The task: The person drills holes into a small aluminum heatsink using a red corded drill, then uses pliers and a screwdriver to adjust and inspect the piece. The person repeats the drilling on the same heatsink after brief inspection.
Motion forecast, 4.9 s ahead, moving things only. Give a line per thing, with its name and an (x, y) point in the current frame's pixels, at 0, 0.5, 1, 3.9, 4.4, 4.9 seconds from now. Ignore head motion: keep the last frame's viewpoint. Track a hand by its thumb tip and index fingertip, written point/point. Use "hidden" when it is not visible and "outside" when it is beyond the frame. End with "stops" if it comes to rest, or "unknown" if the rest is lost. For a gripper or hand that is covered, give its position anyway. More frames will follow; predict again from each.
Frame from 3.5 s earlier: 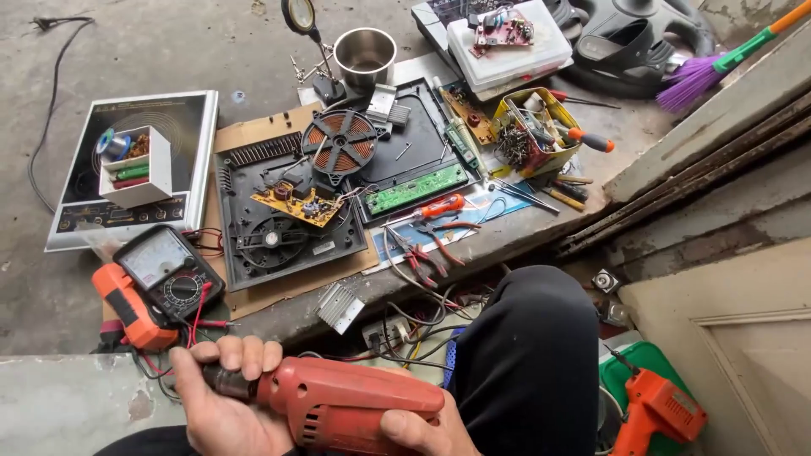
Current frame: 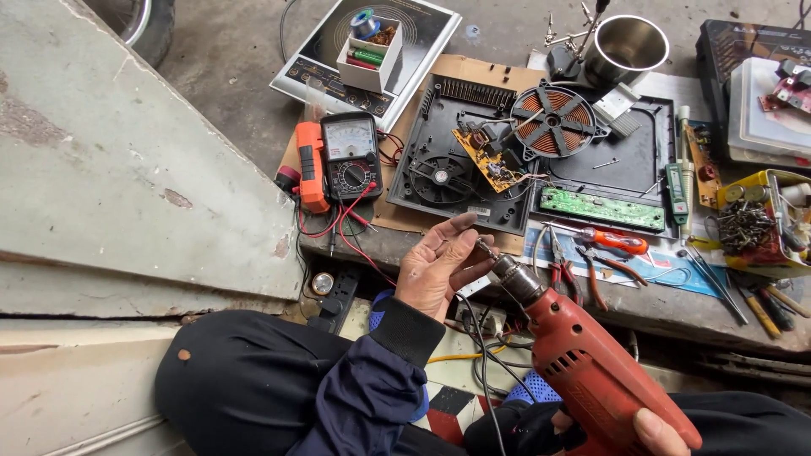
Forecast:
red corded drill: (590, 370) (581, 376) (584, 377) hidden hidden (588, 322)
small finned aluminum heatsink: (474, 277) (474, 277) (474, 277) (456, 269) (456, 258) (457, 255)
left hand: (468, 233)/(469, 221) (475, 237)/(487, 233) (425, 236)/(446, 231) (457, 267)/(431, 272) (455, 261)/(433, 249) (452, 262)/(454, 252)

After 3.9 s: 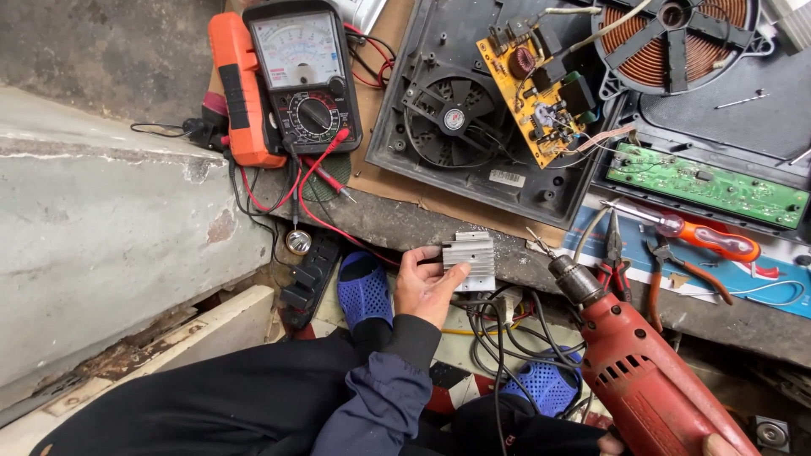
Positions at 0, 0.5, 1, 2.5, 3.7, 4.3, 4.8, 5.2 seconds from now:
red corded drill: hidden hidden (637, 369) (659, 455) (668, 452) outside (640, 448) outside
small finned aluminum heatsink: (470, 262) (468, 265) (472, 272) (485, 308) (499, 315) (490, 331) (474, 312) (457, 338)
left hand: (470, 266)/(436, 253) (467, 269)/(440, 235) (463, 265)/(469, 251) (447, 279)/(467, 240) (452, 310)/(472, 255) (464, 266)/(430, 243) (460, 265)/(463, 268) (456, 286)/(450, 275)

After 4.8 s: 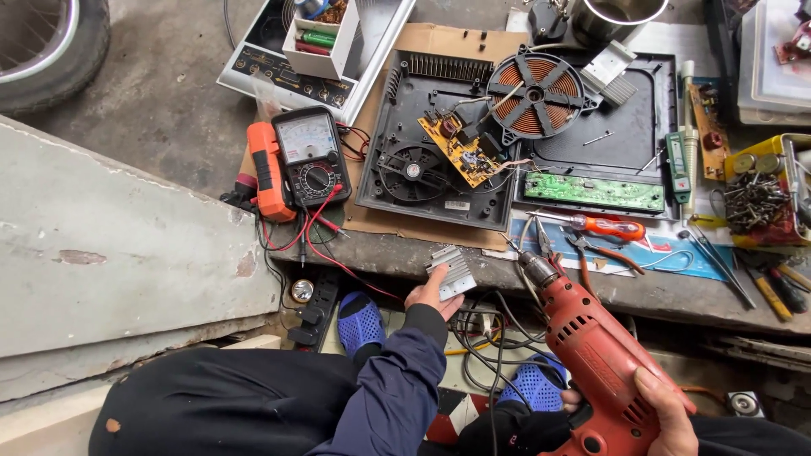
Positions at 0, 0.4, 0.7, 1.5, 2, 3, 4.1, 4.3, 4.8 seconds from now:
red corded drill: (597, 345) (609, 345) (594, 348) (571, 351) (571, 346) (570, 345) stops
small finned aluminum heatsink: (451, 272) (443, 279) (444, 277) (432, 295) (435, 295) (439, 302) (442, 311) stops
left hand: (440, 268)/(445, 277) (439, 278)/(435, 280) (439, 283)/(429, 269) (448, 298)/(418, 267) (450, 304)/(413, 264) (460, 305)/(434, 286) (471, 317)/(430, 304) stops
right hand: (645, 380)/(618, 348) (659, 381)/(624, 342) (644, 387)/(611, 345) (620, 392)/(585, 348) (616, 383)/(590, 345) (614, 383)/(590, 346) (615, 381)/(587, 340) stops

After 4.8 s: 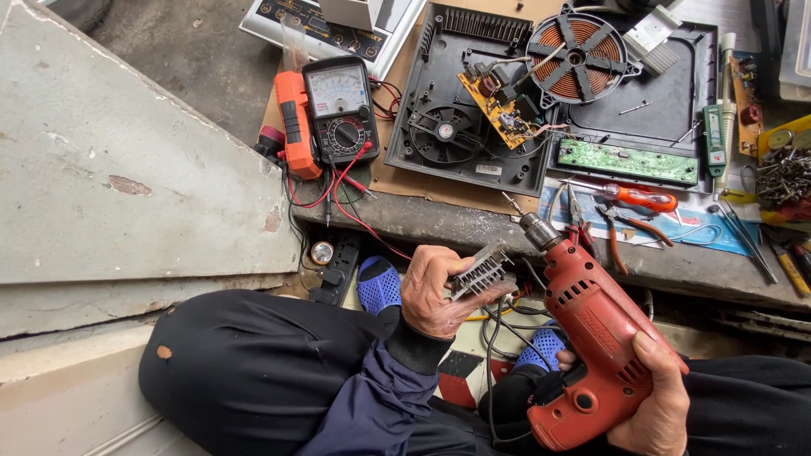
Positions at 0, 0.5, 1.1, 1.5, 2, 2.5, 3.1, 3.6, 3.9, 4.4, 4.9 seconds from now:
red corded drill: (594, 308) (592, 311) (593, 318) (592, 319) (593, 319) (589, 317) (575, 319) (551, 312) (545, 305) (552, 312) (551, 310)
small finned aluminum heatsink: (479, 274) (478, 273) (471, 266) (463, 264) (456, 261) (454, 259) (459, 256) stops
left hand: (508, 283)/(468, 265) (506, 288)/(465, 264) (469, 270)/(453, 257) (456, 265)/(448, 257) (448, 257)/(437, 251) (440, 255)/(432, 251) (441, 255)/(436, 255) (440, 251)/(435, 253) (451, 256)/(438, 253) (458, 266)/(442, 253) (457, 266)/(442, 252)
right hand: (644, 344)/(613, 309) (642, 346)/(610, 312) (645, 353)/(611, 318) (642, 354)/(608, 319) (641, 351)/(613, 320) (637, 348)/(608, 317) (618, 346)/(590, 320) (573, 330)/(554, 313) (568, 324)/(551, 311) (577, 333)/(559, 317) (577, 333)/(560, 318)

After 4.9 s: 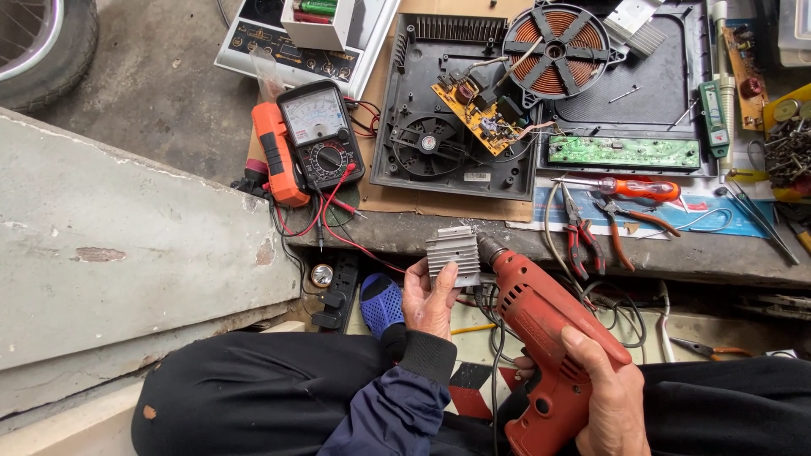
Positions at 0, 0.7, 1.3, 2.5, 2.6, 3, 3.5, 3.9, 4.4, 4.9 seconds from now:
red corded drill: (546, 314) (567, 308) (574, 251) (504, 201) (499, 199) (493, 197) (489, 199) (545, 202) (529, 244) (528, 246)
small finned aluminum heatsink: (454, 257) (460, 257) (462, 245) (469, 233) stops
left hand: (450, 272)/(435, 258) (456, 264)/(447, 254) (459, 250)/(444, 251) (470, 238)/(455, 242) stops
right hand: (573, 339)/(558, 320) (595, 328)/(578, 308) (590, 269)/(586, 245) (493, 214)/(500, 203) (488, 213)/(488, 204) (486, 207)/(481, 203) (481, 215)/(476, 211) (548, 220)/(556, 187) (533, 252)/(535, 241) (531, 254)/(535, 245)

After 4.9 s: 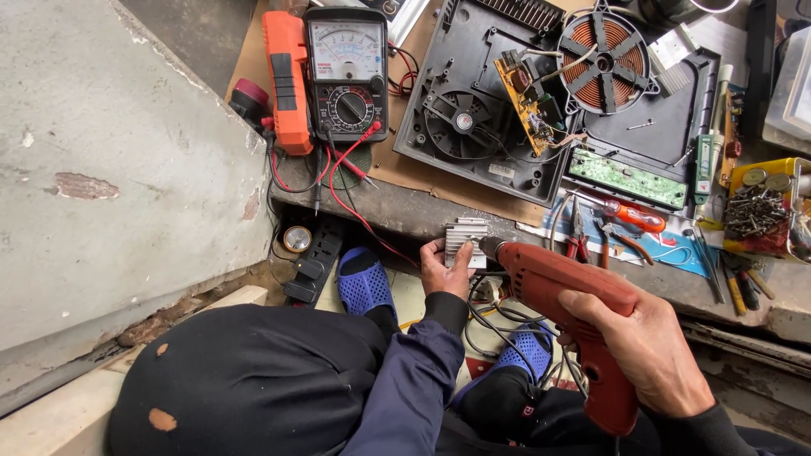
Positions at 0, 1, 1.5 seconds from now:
red corded drill: (563, 286) (553, 255) (551, 257)
right hand: (572, 299)/(565, 285) (572, 263)/(561, 255) (551, 270)/(547, 262)

